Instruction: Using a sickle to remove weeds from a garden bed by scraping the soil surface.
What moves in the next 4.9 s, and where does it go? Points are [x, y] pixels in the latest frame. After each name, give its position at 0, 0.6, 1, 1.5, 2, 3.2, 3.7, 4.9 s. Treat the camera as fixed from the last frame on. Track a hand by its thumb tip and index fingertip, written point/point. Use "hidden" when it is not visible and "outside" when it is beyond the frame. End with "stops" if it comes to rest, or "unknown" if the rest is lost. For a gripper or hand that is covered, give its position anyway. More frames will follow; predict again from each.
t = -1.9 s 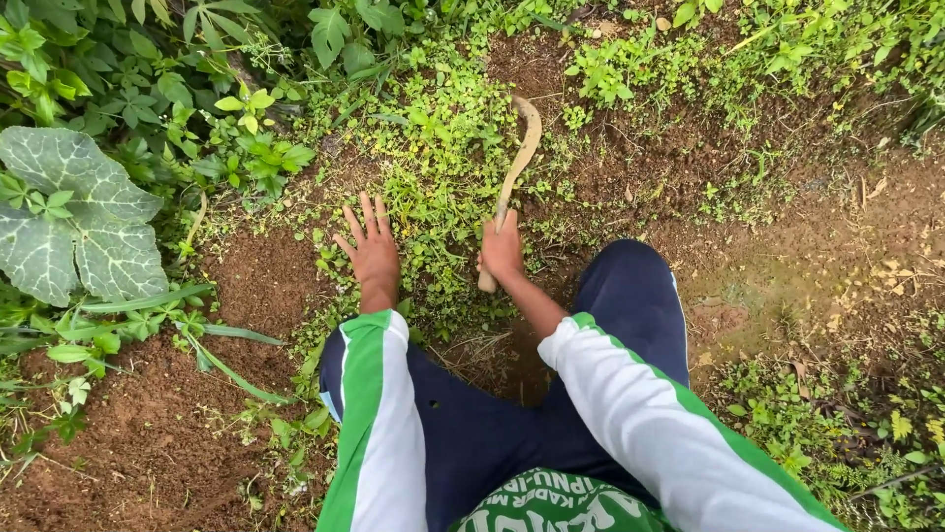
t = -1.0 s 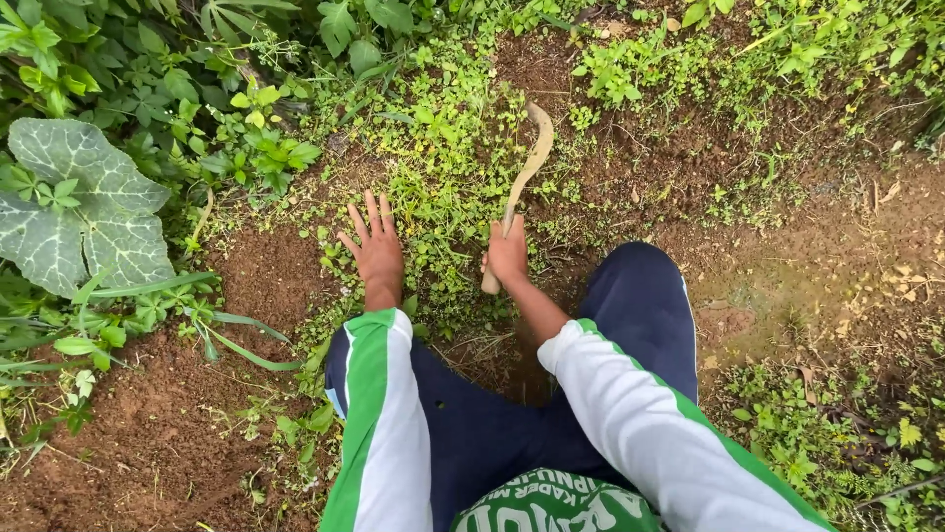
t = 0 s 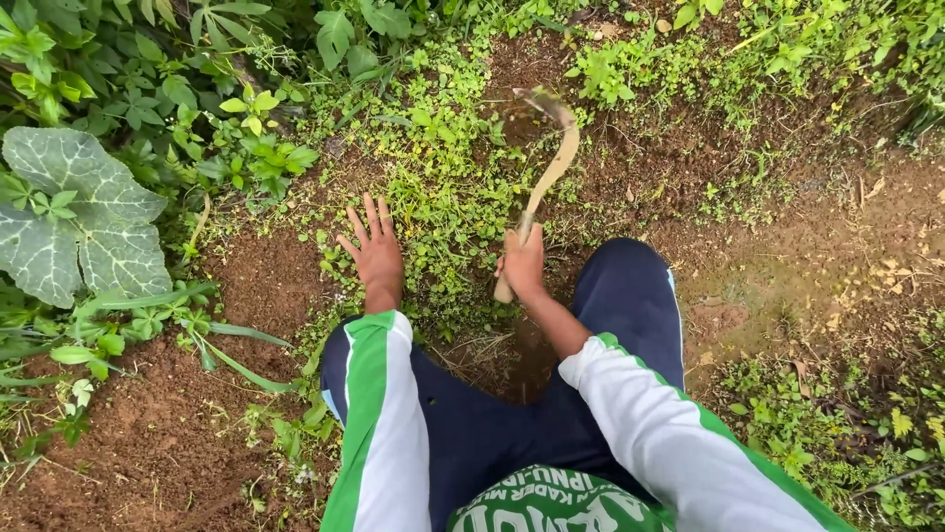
curved sickle with wooden handle: [540, 188] [562, 176] [537, 183] [529, 187] [517, 215] [527, 204] [512, 220] [500, 236]
left hand: [378, 255]/[382, 199] [378, 257]/[382, 199] [379, 259]/[382, 199] [382, 257]/[383, 199] [380, 256]/[383, 198] [382, 260]/[380, 199] [383, 265]/[378, 204] [358, 280]/[339, 227]
right hand: [510, 231]/[515, 226] [521, 208]/[526, 207] [504, 234]/[506, 230] [502, 241]/[504, 232] [498, 267]/[502, 260] [494, 254]/[498, 247] [490, 270]/[493, 264] [486, 280]/[484, 287]

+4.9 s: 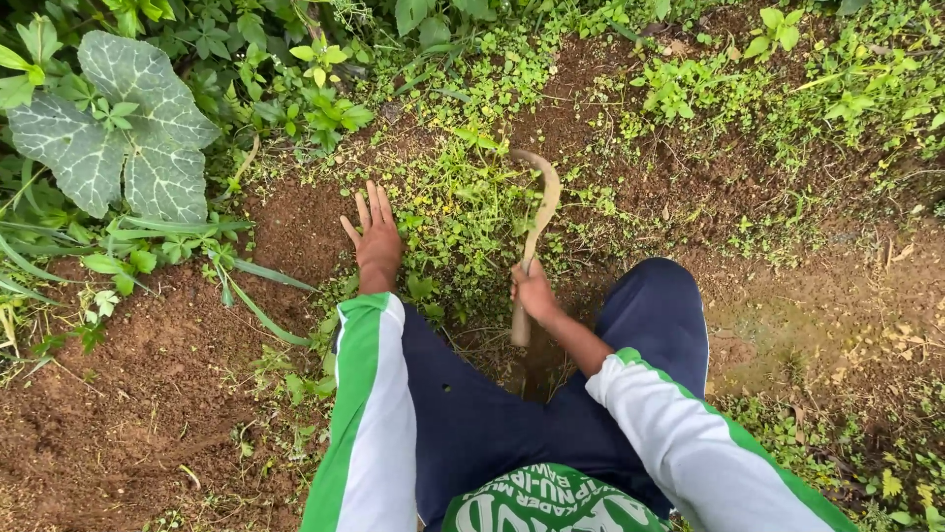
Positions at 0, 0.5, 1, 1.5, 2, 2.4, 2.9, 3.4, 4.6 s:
curved sickle with wooden handle: [537, 226] [542, 207] [542, 189] [519, 200] [505, 205] [501, 211] [501, 210] [503, 199] [494, 223]
left hand: [389, 245]/[382, 189] [402, 233]/[383, 188] [395, 238]/[385, 184] [381, 240]/[380, 183] [390, 237]/[382, 184] [402, 244]/[382, 186] stops
right hand: [515, 266]/[513, 273] [526, 254]/[523, 250] [532, 226]/[528, 226] [518, 239]/[515, 236] [498, 257]/[500, 250] [500, 264]/[503, 255] [499, 264]/[504, 253] [504, 249]/[510, 244] [488, 276]/[486, 261]

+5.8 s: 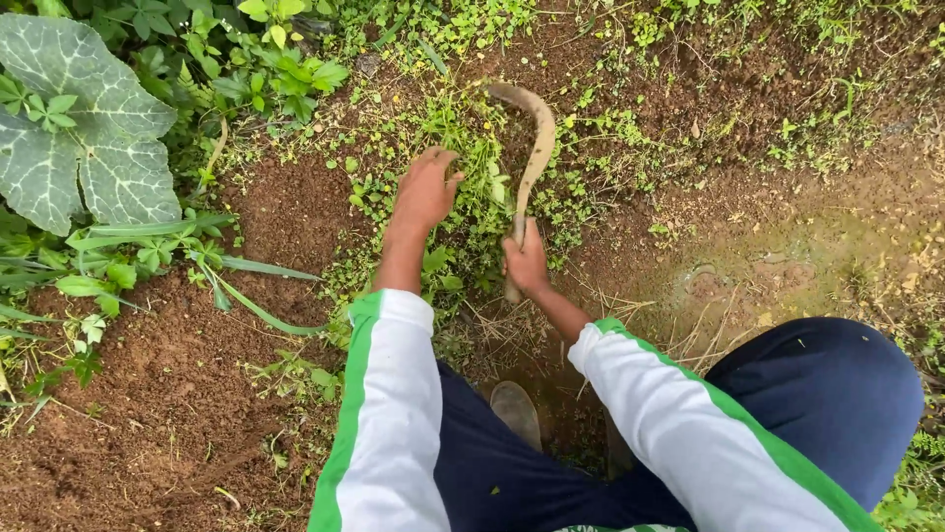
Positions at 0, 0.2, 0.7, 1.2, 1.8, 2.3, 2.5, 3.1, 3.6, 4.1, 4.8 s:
curved sickle with wooden handle: [529, 177] [561, 167] [569, 77] [594, 61] [568, 78] [579, 71] [541, 142] [538, 141] [543, 161] [549, 176] [553, 158]
left hand: [456, 183]/[457, 156] [453, 183]/[459, 177] [443, 219]/[426, 180] [435, 251]/[422, 213] [434, 256]/[420, 219] [424, 254]/[423, 215] [418, 252]/[423, 213] [422, 254]/[423, 217] [432, 257]/[425, 218] stops
right hand: [507, 239]/[508, 229] [520, 219]/[523, 205] [589, 129]/[587, 119] [568, 126]/[565, 113] [556, 143]/[553, 134] [558, 136]/[556, 129] [570, 181]/[563, 180] [568, 181]/[561, 172] [569, 197]/[564, 193] [573, 210]/[562, 199] [582, 199]/[580, 194]

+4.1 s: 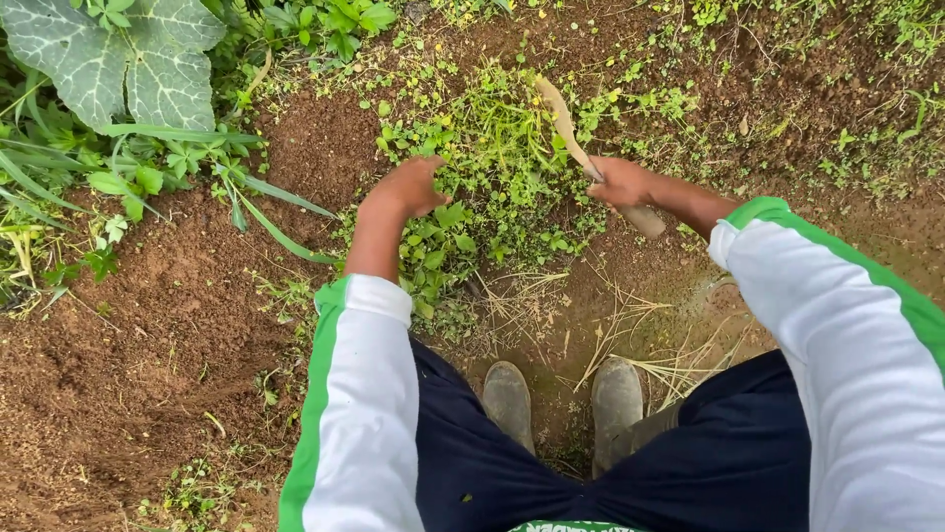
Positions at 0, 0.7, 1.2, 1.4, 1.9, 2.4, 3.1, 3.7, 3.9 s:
curved sickle with wooden handle: [576, 151] [583, 132] [574, 164] [593, 130] [583, 199] [652, 73] [576, 126] [520, 155] [554, 73]
left hand: [446, 202]/[446, 166] [448, 201]/[448, 163] [456, 199]/[445, 155] [465, 197]/[456, 153] [472, 196]/[459, 149] [478, 198]/[475, 154] [404, 207]/[406, 207] [386, 211]/[368, 170] [386, 214]/[368, 172]
right hand: [595, 189]/[585, 177] [606, 178]/[604, 174] [595, 211]/[584, 194] [609, 176]/[611, 171] [606, 238]/[598, 229] [617, 115]/[620, 106] [601, 193]/[609, 181] [554, 203]/[547, 188] [556, 142]/[557, 131]

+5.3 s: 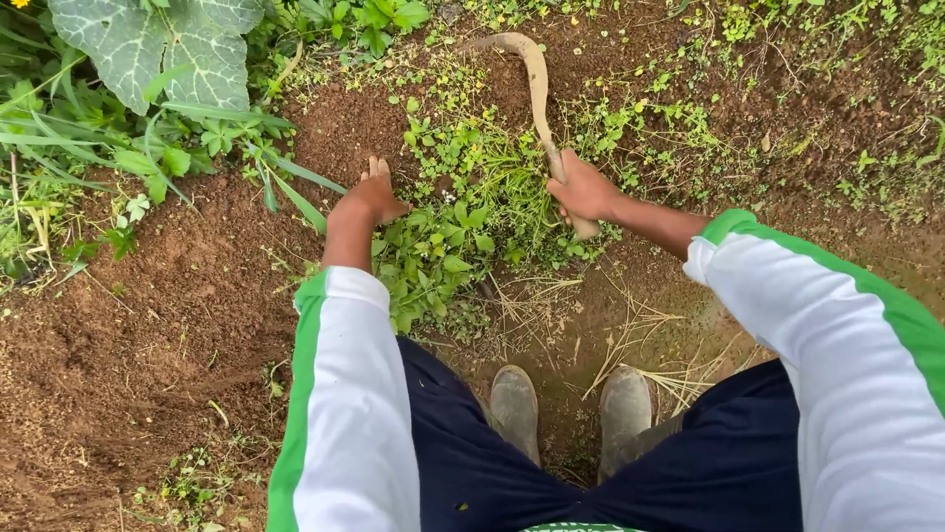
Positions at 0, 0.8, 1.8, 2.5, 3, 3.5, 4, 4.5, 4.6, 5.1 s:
curved sickle with wooden handle: [540, 120] [590, 72] [582, 87] [566, 133] [600, 85] [582, 116] [580, 151] [568, 155] [568, 157] [552, 157]
right hand: [552, 186]/[553, 175] [570, 138]/[572, 123] [578, 160]/[581, 144] [586, 198]/[588, 187] [585, 138]/[588, 130] [587, 176]/[588, 166] [594, 206]/[595, 196] [586, 206]/[580, 193] [586, 209]/[577, 196] [578, 205]/[571, 196]

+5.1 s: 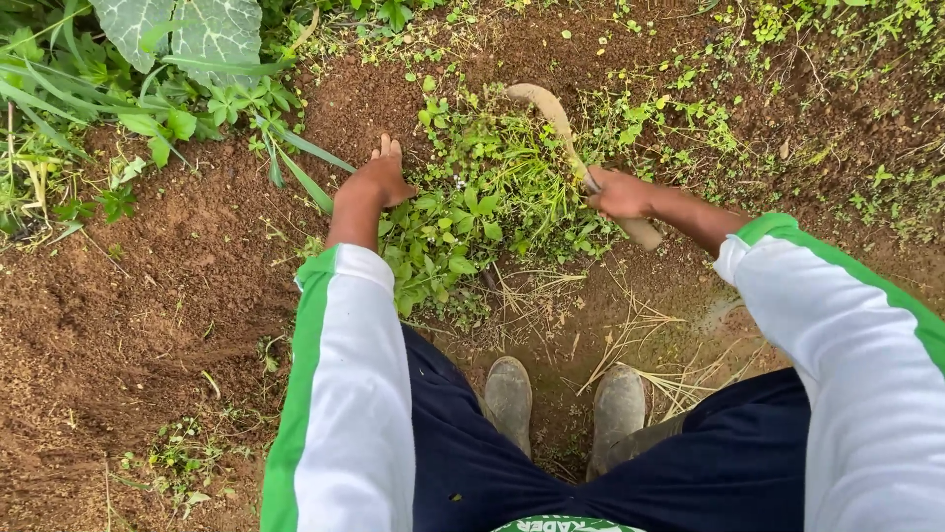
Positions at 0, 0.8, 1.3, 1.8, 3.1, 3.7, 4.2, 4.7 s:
curved sickle with wooden handle: [570, 149] [555, 153] [554, 158] [542, 127] [569, 163] [644, 100] [643, 107] [614, 138]
left hand: [416, 197]/[394, 148] [407, 194]/[396, 149] [406, 192]/[395, 150] [391, 194]/[391, 149] [401, 193]/[396, 149] [420, 200]/[401, 152] [412, 189]/[400, 148] [493, 151]/[491, 155]
right hand: [593, 200]/[585, 191] [587, 207]/[588, 208] [599, 216]/[597, 204] [575, 199]/[578, 182] [606, 229]/[603, 216] [607, 159]/[606, 154] [616, 162]/[615, 163] [605, 184]/[607, 184]

